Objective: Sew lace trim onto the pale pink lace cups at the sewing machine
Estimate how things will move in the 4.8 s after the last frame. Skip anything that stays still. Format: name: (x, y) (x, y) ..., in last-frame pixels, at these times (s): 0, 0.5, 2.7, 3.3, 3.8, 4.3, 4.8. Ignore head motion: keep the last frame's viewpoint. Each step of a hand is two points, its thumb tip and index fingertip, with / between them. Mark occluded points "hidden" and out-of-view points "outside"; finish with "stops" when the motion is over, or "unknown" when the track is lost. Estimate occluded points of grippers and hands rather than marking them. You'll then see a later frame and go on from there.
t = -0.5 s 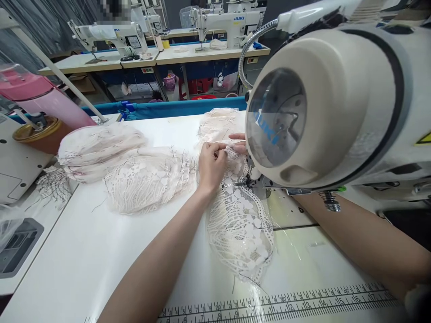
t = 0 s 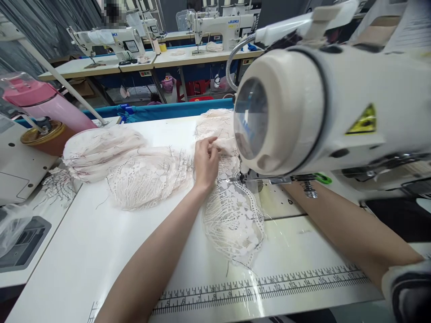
pale pink lace cup: (233, 220) (233, 220) (236, 205) (236, 206) (235, 201) (243, 201) (242, 205)
left hand: (213, 147)/(220, 143) (216, 156)/(221, 157) (247, 228)/(248, 218) (249, 223)/(244, 214) (223, 208)/(227, 207) (253, 227)/(254, 222) (245, 212)/(249, 217)

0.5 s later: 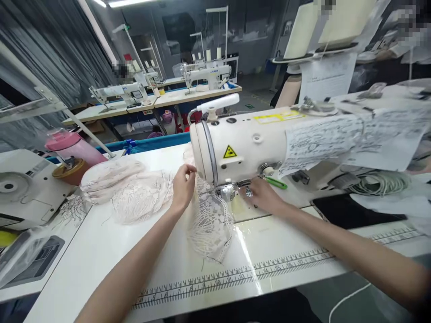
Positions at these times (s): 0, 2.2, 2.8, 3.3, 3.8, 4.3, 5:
pale pink lace cup: (210, 224) (213, 211) (212, 211) (211, 207) (216, 206) (216, 209) (221, 212)
left hand: (192, 173)/(196, 173) (217, 226)/(220, 219) (218, 222)/(218, 217) (198, 211)/(203, 211) (219, 223)/(221, 220) (213, 212)/(219, 217) (212, 220)/(224, 205)

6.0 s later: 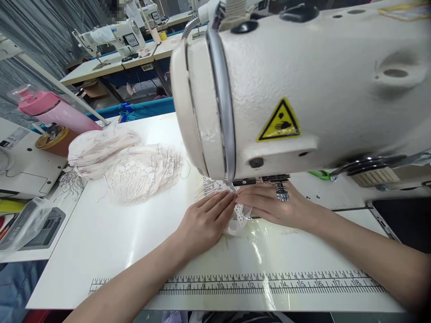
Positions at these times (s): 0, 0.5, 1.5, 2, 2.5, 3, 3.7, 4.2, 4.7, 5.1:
pale pink lace cup: (232, 205) (220, 200) (226, 195) (225, 193) (223, 188) (220, 186) (221, 186) (221, 188) (221, 186) (216, 185)
left hand: (224, 215)/(240, 201) (202, 214)/(223, 198) (219, 209)/(227, 191) (224, 205)/(229, 187) (217, 206)/(229, 199) (215, 206)/(228, 191) (222, 206)/(232, 190) (229, 207)/(235, 189) (228, 208)/(237, 193) (215, 207)/(227, 193)
right hand: (244, 202)/(237, 198) (238, 210)/(227, 213) (248, 193)/(237, 198) unknown

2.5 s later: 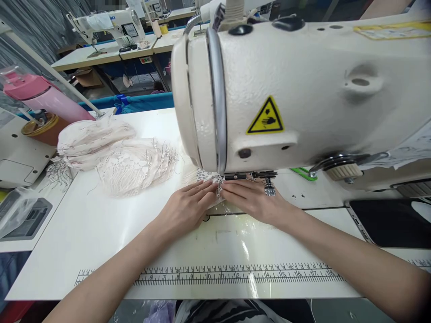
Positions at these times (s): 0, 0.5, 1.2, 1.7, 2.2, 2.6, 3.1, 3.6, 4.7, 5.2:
pale pink lace cup: (215, 184) (213, 181) (214, 182) (214, 184) (213, 182) (208, 181) (205, 176) (208, 175) (203, 171) (201, 171)
left hand: (209, 200)/(221, 195) (208, 201)/(221, 187) (214, 201)/(224, 186) (220, 202)/(227, 186) (219, 203)/(229, 189) (207, 201)/(220, 189) (205, 197)/(215, 185) (207, 195)/(215, 181) (221, 201)/(224, 184) (218, 198)/(221, 182)
right hand: (235, 193)/(222, 195) (229, 198)/(220, 200) (234, 194)/(230, 199) (235, 189)/(234, 192) unknown

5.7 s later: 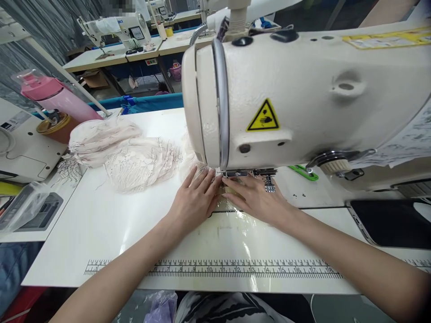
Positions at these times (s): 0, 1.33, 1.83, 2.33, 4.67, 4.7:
pale pink lace cup: (140, 165) (148, 162) (148, 180) (218, 226) (212, 217) (212, 217)
left hand: (219, 192)/(221, 177) (149, 164)/(145, 153) (154, 181)/(167, 181) (207, 190)/(202, 185) (220, 191)/(226, 179) (220, 191)/(226, 179)

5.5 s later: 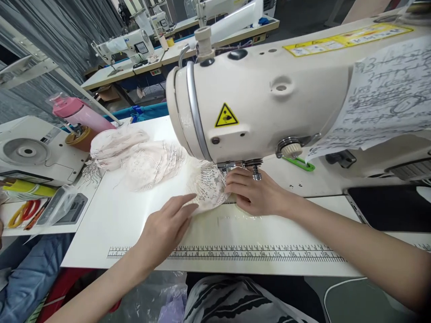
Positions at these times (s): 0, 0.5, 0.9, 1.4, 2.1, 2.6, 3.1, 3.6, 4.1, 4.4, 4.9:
pale pink lace cup: (209, 187) (214, 185) (217, 187) (216, 188) (217, 186) (216, 185) (213, 181) (212, 179) (214, 179) (215, 179) (213, 176)
left hand: (190, 212)/(198, 206) (206, 181)/(213, 189) (214, 187)/(221, 184) (209, 191)/(224, 180) (216, 197)/(225, 178) (215, 194)/(228, 180) (205, 193)/(220, 181) (214, 194)/(220, 176) (218, 196)/(222, 178) (218, 195)/(224, 178) (216, 190)/(224, 178)

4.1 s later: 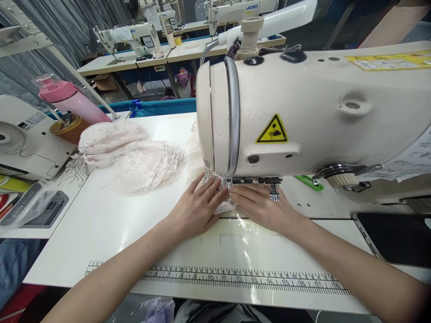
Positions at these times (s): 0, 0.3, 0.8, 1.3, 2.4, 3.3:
left hand: (222, 210)/(227, 190) (222, 208)/(229, 190) (220, 202)/(229, 190) (215, 199)/(219, 200) (215, 210)/(227, 189) (212, 204)/(224, 186)
right hand: (239, 196)/(235, 196) (242, 193)/(237, 193) (239, 194)/(232, 192) (238, 199)/(227, 198) (231, 214)/(226, 217) (233, 208)/(227, 214)

